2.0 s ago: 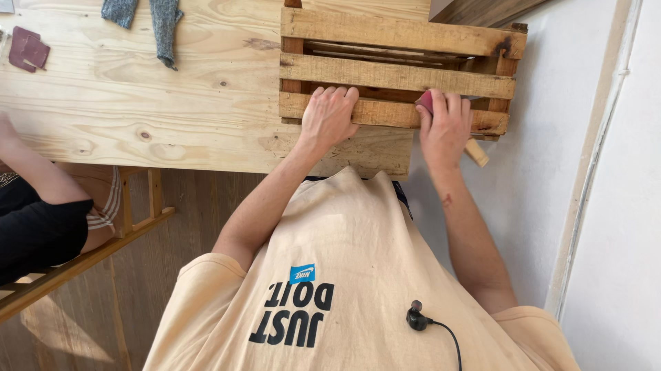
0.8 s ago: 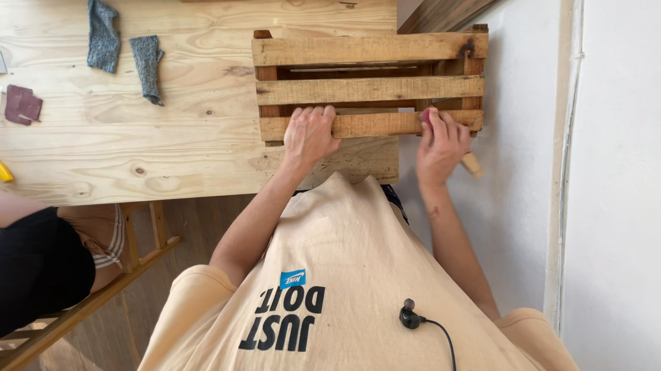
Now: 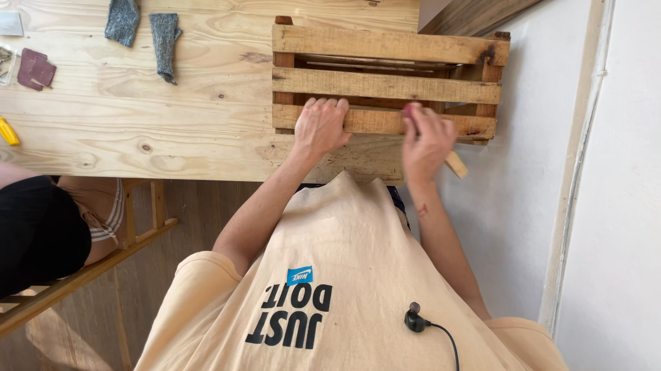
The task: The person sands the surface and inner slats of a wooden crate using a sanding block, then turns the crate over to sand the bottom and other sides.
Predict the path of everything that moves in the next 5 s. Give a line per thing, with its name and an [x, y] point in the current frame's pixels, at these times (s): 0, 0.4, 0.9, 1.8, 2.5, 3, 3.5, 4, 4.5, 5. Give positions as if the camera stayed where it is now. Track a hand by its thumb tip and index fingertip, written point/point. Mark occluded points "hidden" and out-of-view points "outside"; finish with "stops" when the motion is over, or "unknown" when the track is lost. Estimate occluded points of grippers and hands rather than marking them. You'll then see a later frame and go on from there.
wooden sanding stick with maroon sandpaper: [434, 139] [425, 139] [383, 127] [341, 113] [344, 109] [353, 117] [333, 119] [330, 123] [323, 126] [331, 120]
left hand: [349, 133]/[339, 114] [331, 133]/[334, 102] [318, 127]/[312, 105] [291, 129]/[268, 79] [294, 127]/[271, 80] [292, 129]/[269, 79] [292, 125]/[271, 78] stops
right hand: [406, 115]/[410, 107] [392, 128]/[397, 114] [355, 117]/[348, 105] [311, 113]/[304, 103] [312, 105]/[305, 98] [321, 113]/[311, 107] [302, 118]/[292, 114] [300, 123]/[293, 117] [297, 119]/[288, 104] [302, 115]/[298, 101]

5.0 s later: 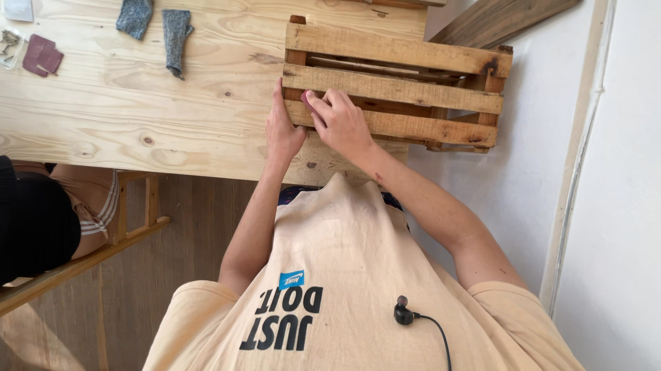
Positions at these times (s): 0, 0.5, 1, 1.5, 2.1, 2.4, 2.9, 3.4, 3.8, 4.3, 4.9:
wooden sanding stick with maroon sandpaper: [340, 121] [345, 119] [337, 131] [338, 127] [343, 124] [344, 121] [339, 129] [371, 133] [354, 135] [297, 144] [294, 135]
left hand: [303, 122]/[281, 77] [301, 126]/[282, 77] [299, 120]/[281, 77] [298, 123]/[282, 78] [299, 121]/[282, 79] [300, 120]/[282, 78] [299, 121]/[281, 78] [321, 140]/[302, 100] [360, 162]/[349, 115] [311, 130]/[304, 101] [311, 118]/[309, 97]
right hand: [312, 114]/[309, 100] [318, 115]/[313, 101] [309, 128]/[300, 118] [308, 126]/[302, 114] [314, 129]/[306, 120] [313, 122]/[304, 117] [310, 127]/[300, 120] [362, 107]/[371, 83] [346, 116]/[364, 89] [362, 61]/[360, 53] [342, 59]/[375, 38]

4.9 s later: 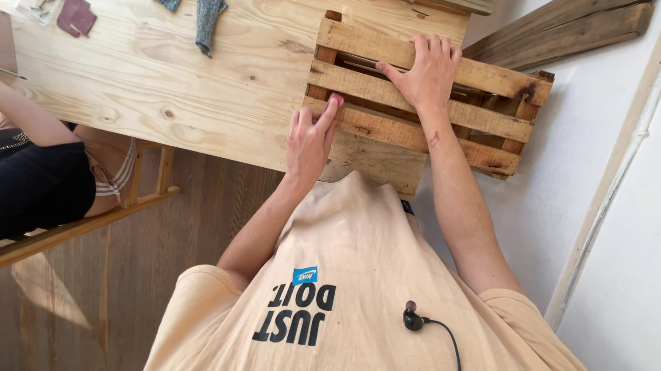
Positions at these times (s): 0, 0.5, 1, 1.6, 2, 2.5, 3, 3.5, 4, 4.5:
wooden sanding stick with maroon sandpaper: [314, 134] [314, 134] [327, 142] [337, 147] [372, 145] [337, 139] [366, 149] [435, 139] [432, 140] [430, 146]
left hand: [333, 119]/[334, 98] [331, 118]/[334, 95] [344, 128]/[357, 110] [344, 135]/[371, 120] [383, 137]/[411, 121] [348, 123]/[368, 106] [386, 138]/[386, 110] [402, 164]/[417, 122] [374, 145]/[372, 111] [373, 146]/[365, 118]
right hand: [373, 62]/[411, 45] [375, 63]/[410, 45] [375, 62]/[413, 46] [377, 61]/[413, 43] [377, 61]/[412, 41] [375, 61]/[411, 42] [394, 91]/[397, 94] [414, 130]/[423, 98] [400, 134]/[400, 120] [401, 135]/[397, 129]

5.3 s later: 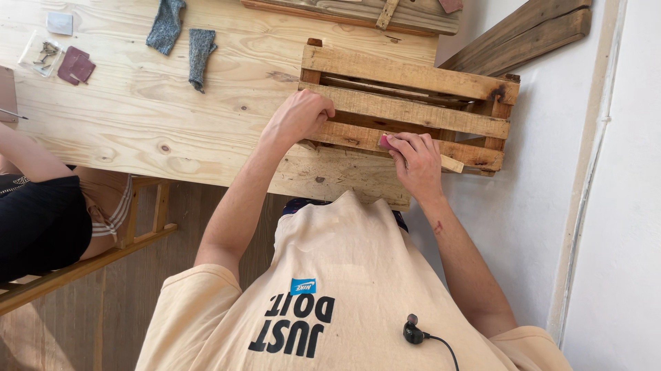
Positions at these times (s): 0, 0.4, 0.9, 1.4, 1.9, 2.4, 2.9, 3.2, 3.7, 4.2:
slatted wooden crate: [406, 108] [406, 110] [404, 108] [404, 109] [406, 111] [407, 110] [403, 110] [404, 110] [401, 109] [387, 112]
wooden sanding stick with maroon sandpaper: [420, 154] [416, 152] [425, 148] [432, 147] [426, 162] [441, 156] [449, 150] [444, 155] [450, 164] [425, 180]
left hand: [321, 115]/[328, 118] [350, 145]/[351, 139] [371, 157]/[369, 144] [379, 155]/[377, 122] [379, 158]/[370, 130] [383, 159]/[370, 131] [383, 158]/[367, 131] [383, 158]/[366, 132] [384, 156]/[365, 134] [372, 158]/[360, 133]
right hand: [390, 151]/[388, 139] [383, 147]/[382, 137] [395, 142]/[392, 132] [402, 136]/[400, 128] [395, 158]/[392, 148] [407, 150]/[406, 142] [418, 137]/[419, 130] [413, 147]/[410, 140] [428, 146]/[427, 139] [399, 169]/[397, 156]

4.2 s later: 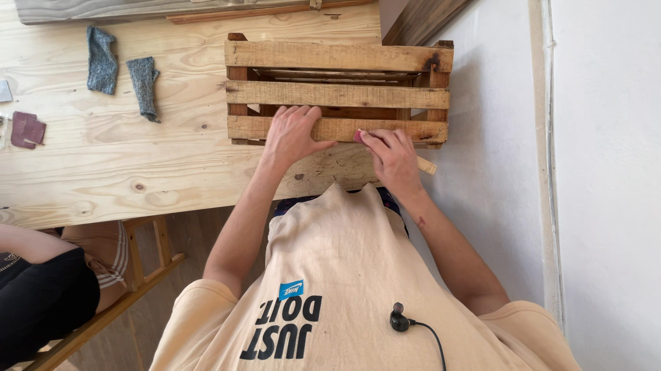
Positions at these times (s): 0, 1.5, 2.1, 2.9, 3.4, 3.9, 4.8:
slatted wooden crate: [339, 94] [338, 91] [337, 93] [337, 93] [337, 92] [337, 91] [328, 102]
wooden sanding stick with maroon sandpaper: [395, 151] [393, 159] [414, 155] [408, 163] [426, 153] [417, 153] [410, 197]
left hand: [337, 144]/[319, 122] [351, 143]/[347, 115] [350, 144]/[346, 118] [349, 145]/[345, 119] [350, 144]/[345, 119] [350, 142]/[344, 117] [353, 107]/[327, 92]
right hand: [366, 147]/[360, 135] [372, 148]/[372, 134] [402, 135]/[411, 121] [393, 144]/[401, 132] [421, 130]/[431, 119] [412, 129]/[423, 118] [387, 190]/[385, 173]

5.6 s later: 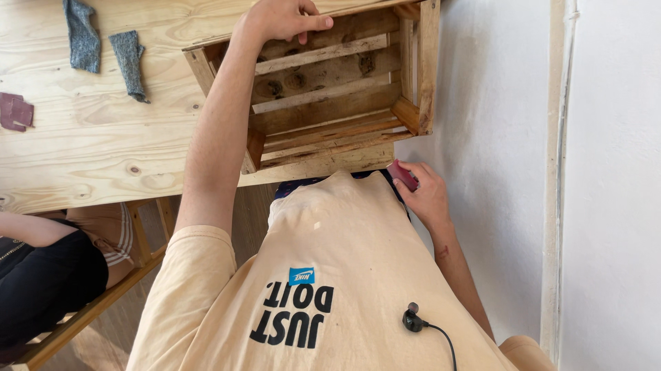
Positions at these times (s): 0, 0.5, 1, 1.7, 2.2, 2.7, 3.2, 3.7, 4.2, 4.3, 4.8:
slatted wooden crate: [325, 82] [326, 62] [307, 115] [305, 94] [305, 96] [305, 94] [303, 93] [298, 93] [298, 92] [297, 93] [291, 93]
wooden sanding stick with maroon sandpaper: [418, 192] [401, 173] [428, 166] [419, 145] [418, 109] [416, 87] [415, 102] [415, 118] [407, 87] [412, 71] [380, 108]
left hand: [334, 22]/[319, 30] [347, 67]/[327, 40] [318, 57]/[305, 65] [320, 28]/[322, 15] [401, 92]/[398, 96] [398, 92]/[398, 99] [400, 95]/[396, 90] [398, 90]/[396, 86] [402, 126]/[396, 116] [404, 126]/[394, 116] [392, 87]/[383, 73]
right hand: [397, 180]/[399, 165] [380, 162]/[381, 146] [417, 149]/[429, 135] [416, 123]/[423, 111] [416, 81]/[422, 72] [405, 66]/[415, 53] [406, 84]/[415, 71] [408, 100]/[416, 87] [397, 73]/[399, 61] [401, 58]/[402, 42] [384, 110]/[391, 68]

